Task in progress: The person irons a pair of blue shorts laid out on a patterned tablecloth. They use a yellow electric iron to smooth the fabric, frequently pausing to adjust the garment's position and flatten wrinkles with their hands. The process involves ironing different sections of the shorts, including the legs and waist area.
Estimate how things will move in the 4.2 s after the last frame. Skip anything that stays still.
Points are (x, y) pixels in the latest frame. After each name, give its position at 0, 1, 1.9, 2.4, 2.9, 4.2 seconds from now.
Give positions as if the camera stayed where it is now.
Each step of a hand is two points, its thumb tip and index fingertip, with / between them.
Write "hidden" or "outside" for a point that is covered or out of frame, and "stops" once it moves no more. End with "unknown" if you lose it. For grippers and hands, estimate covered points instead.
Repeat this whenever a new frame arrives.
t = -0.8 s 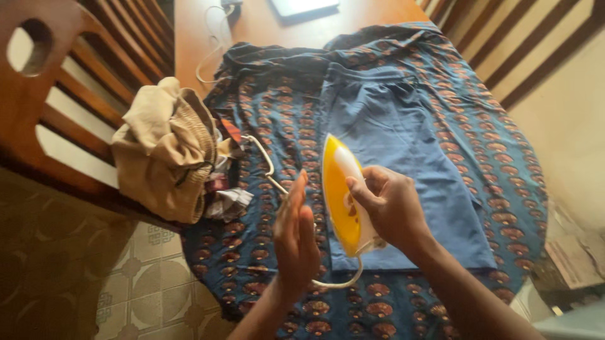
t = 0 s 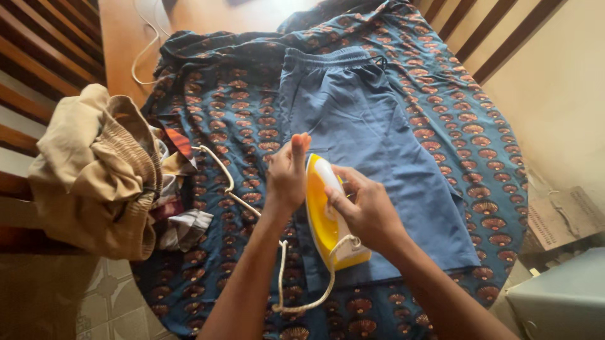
yellow and white electric iron: (333, 213) (331, 195) (320, 188) (335, 244) (334, 241) (367, 224)
left hand: (297, 137)/(306, 137) (275, 131)/(291, 131) (269, 132)/(291, 127) (290, 139)/(314, 142) (290, 136)/(316, 140) (330, 159)/(330, 149)
right hand: (327, 190)/(325, 169) (328, 169)/(325, 151) (314, 159)/(316, 145) (332, 222)/(330, 201) (328, 218)/(324, 197) (365, 204)/(369, 184)

